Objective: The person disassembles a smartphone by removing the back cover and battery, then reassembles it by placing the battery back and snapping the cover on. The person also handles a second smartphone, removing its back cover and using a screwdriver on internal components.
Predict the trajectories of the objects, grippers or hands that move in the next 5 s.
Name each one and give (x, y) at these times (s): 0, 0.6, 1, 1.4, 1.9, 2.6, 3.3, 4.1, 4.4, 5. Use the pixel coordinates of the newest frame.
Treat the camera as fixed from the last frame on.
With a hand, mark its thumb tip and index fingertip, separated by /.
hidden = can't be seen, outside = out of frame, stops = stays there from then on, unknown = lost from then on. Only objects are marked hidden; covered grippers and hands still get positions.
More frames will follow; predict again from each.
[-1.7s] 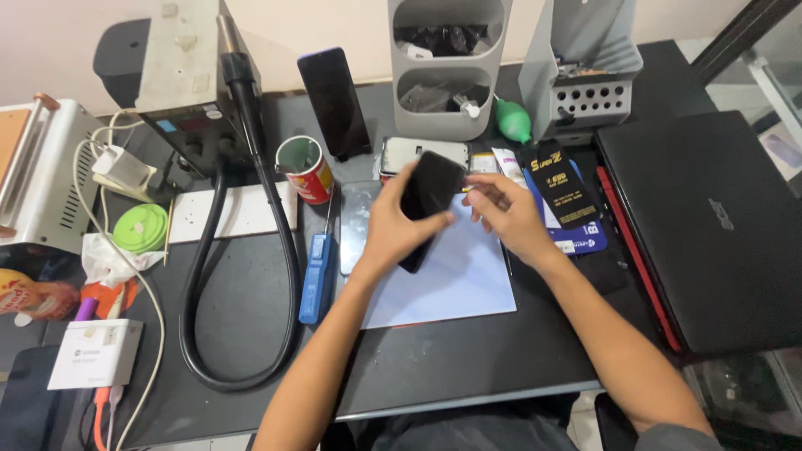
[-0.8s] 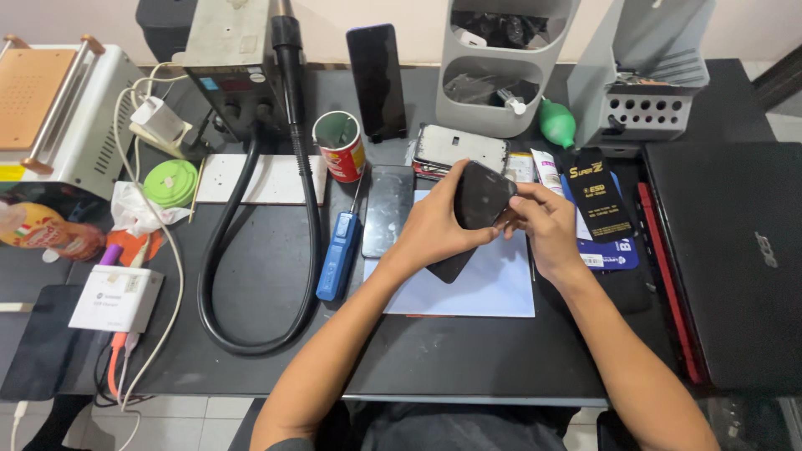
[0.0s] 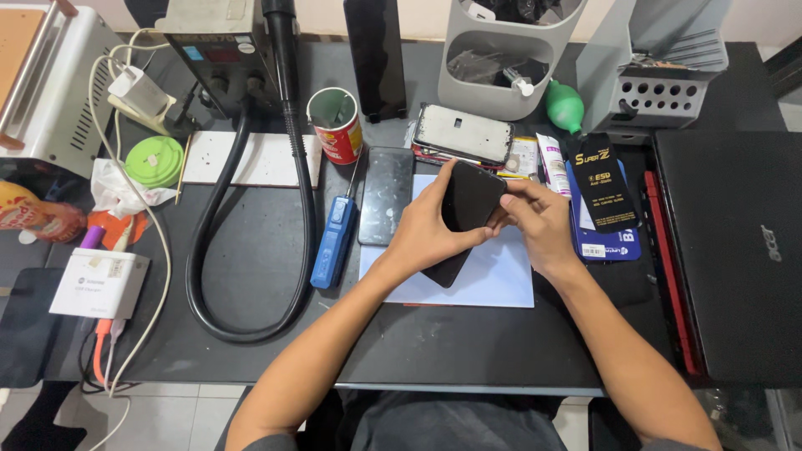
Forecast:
black smartphone: (464, 219) (459, 220) (461, 223) (460, 234) (460, 245) (468, 257) (470, 264) (466, 165) (439, 180) (441, 185)
left hand: (486, 236)/(450, 155) (477, 238)/(444, 153) (478, 243)/(451, 155) (464, 266)/(477, 175) (462, 277)/(492, 183) (464, 289)/(506, 200) (466, 296)/(512, 206) (454, 193)/(403, 151) (449, 192)/(411, 151) (463, 208)/(423, 154)
right hand: (508, 199)/(496, 187) (508, 195)/(492, 195) (509, 198)/(498, 203) (504, 216)/(485, 194) (501, 219)/(488, 204) (505, 220)/(502, 218) (506, 222)/(503, 225) (497, 192)/(509, 175) (475, 234)/(472, 204) (478, 233)/(471, 205)

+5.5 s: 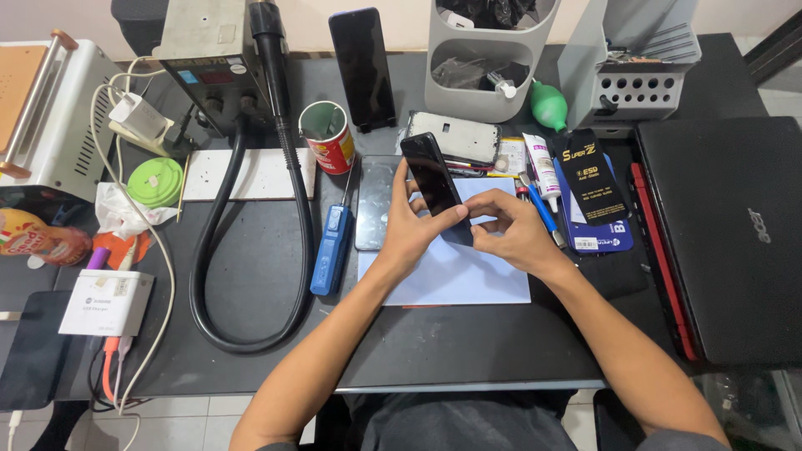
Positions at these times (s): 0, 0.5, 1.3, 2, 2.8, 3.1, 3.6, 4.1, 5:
black smartphone: (436, 188) (436, 187) (437, 187) (444, 192) (448, 194) (454, 198) (458, 200) (462, 202) (476, 205)
left hand: (461, 213)/(410, 154) (460, 213)/(412, 153) (462, 218)/(409, 154) (475, 238)/(408, 154) (474, 243)/(415, 152) (479, 249)/(421, 154) (479, 252)/(430, 150) (478, 258)/(430, 155) (474, 267)/(447, 163)
right hand: (474, 233)/(467, 208) (474, 231)/(467, 208) (473, 230)/(469, 209) (475, 227)/(469, 196) (473, 225)/(468, 198) (478, 221)/(475, 207) (481, 217)/(476, 193) (483, 214)/(484, 202) (504, 193)/(510, 164)

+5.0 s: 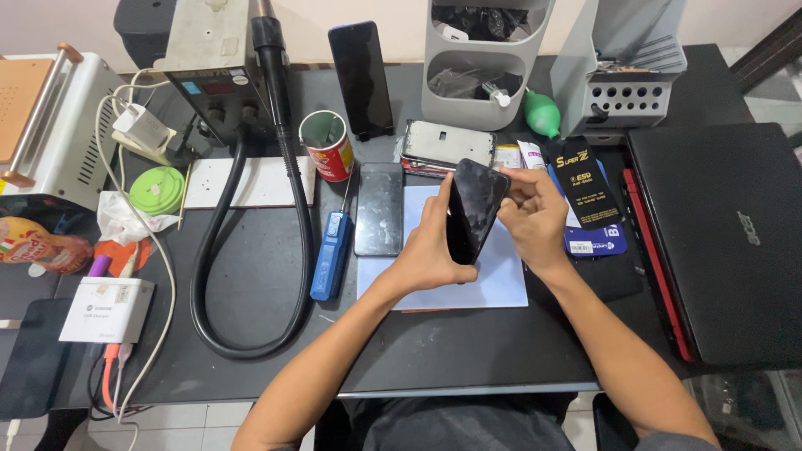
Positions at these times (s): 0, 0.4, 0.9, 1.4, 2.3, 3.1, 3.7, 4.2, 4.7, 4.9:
black smartphone: (472, 212) (473, 214) (472, 215) (433, 190) (427, 185) (433, 184) (434, 183) (427, 188) stops
left hand: (471, 273)/(444, 170) (467, 273)/(448, 170) (460, 273)/(448, 172) (442, 229)/(415, 167) (442, 220)/(417, 160) (450, 219)/(418, 166) (450, 221)/(410, 162) (437, 219)/(422, 169) (421, 205)/(432, 194) (422, 208)/(439, 199)
right hand: (500, 200)/(505, 171) (507, 191)/(508, 184) (513, 184)/(506, 180) (490, 200)/(476, 200) (459, 244)/(453, 214) (465, 237)/(464, 212) (467, 233)/(463, 211) (462, 237)/(460, 213) stops

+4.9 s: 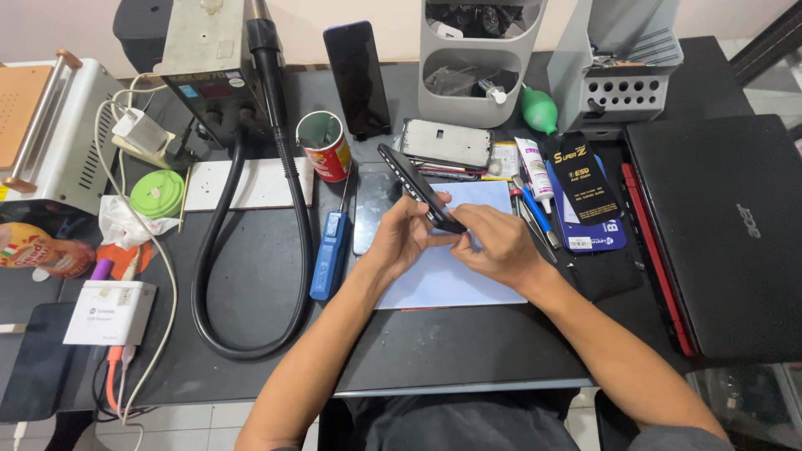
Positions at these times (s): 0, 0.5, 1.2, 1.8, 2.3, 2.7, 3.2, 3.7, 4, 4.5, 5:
black smartphone: (421, 189) (422, 187) (424, 187) (444, 186) (459, 202) (455, 203) (454, 203) (451, 209) stops
left hand: (422, 206)/(439, 197) (425, 206)/(437, 191) (434, 216)/(431, 173) (453, 241)/(424, 150) (435, 237)/(441, 171) (430, 236)/(440, 171) (428, 236)/(440, 173) (424, 233)/(447, 180) (420, 229)/(447, 180) (423, 227)/(453, 187) (422, 224)/(452, 189)
right hand: (464, 232)/(457, 212) (471, 225)/(462, 205) (470, 235)/(466, 210) (505, 195)/(488, 173) (512, 202)/(496, 172) (506, 206)/(492, 172) (503, 209)/(487, 166) (504, 197)/(497, 187) (502, 201)/(495, 194) (504, 209)/(500, 203) (502, 213)/(500, 210)

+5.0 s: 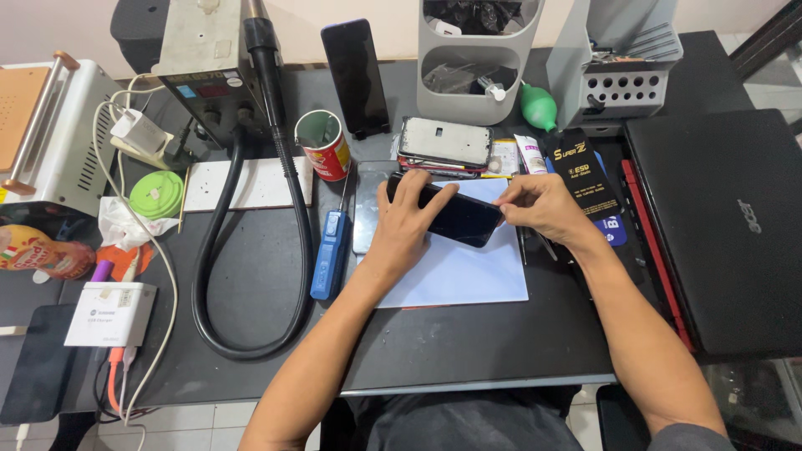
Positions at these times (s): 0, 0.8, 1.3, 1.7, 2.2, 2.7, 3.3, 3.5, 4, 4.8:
black smartphone: (449, 213) (450, 212) (447, 200) (443, 193) (399, 189) (397, 180) (401, 183) (399, 182) (398, 183) (412, 189)
black phone back cover: hidden hidden (492, 201) (487, 181) (484, 162) (469, 136) (454, 135) stops
left hand: (422, 223)/(452, 187) (422, 225)/(449, 181) (422, 225)/(432, 166) (424, 226)/(427, 163) (421, 215)/(405, 149) (407, 199)/(424, 159) (410, 199)/(429, 166) (408, 198)/(427, 164) (407, 200)/(426, 164) (418, 211)/(441, 176)
right hand: (502, 211)/(500, 208) (502, 193)/(491, 192) (502, 187)/(490, 177) (504, 194)/(488, 161) (539, 165)/(539, 139) (515, 159)/(519, 140) (483, 149)/(493, 123) (473, 165)/(487, 130) (491, 147)/(497, 119) (509, 167)/(506, 190)

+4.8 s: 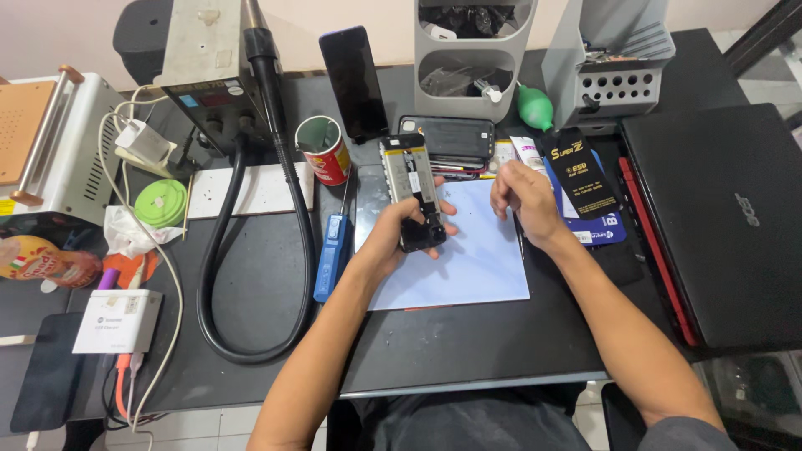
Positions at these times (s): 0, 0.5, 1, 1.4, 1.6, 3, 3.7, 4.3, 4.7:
black smartphone: (412, 192) (431, 205) (440, 213) (452, 238) (469, 229) (465, 250) (472, 242) stops
precision screwdriver with pink cap: hidden hidden hidden hidden hidden (520, 197) (543, 190) (523, 182) (514, 183)
left hand: (419, 214)/(441, 179) (436, 230)/(459, 198) (448, 235)/(469, 210) (455, 257)/(479, 243) (466, 251)/(467, 224) (447, 266)/(437, 199) (450, 269)/(436, 221) (451, 276)/(434, 221) (464, 259)/(445, 221)
right hand: (508, 168)/(505, 191) (494, 174)/(498, 170) (521, 176)/(522, 192) (494, 181)/(482, 174) (500, 185)/(488, 167) (517, 194)/(514, 185) (545, 150)/(539, 146) (547, 153)/(542, 151) (540, 159)/(537, 155)

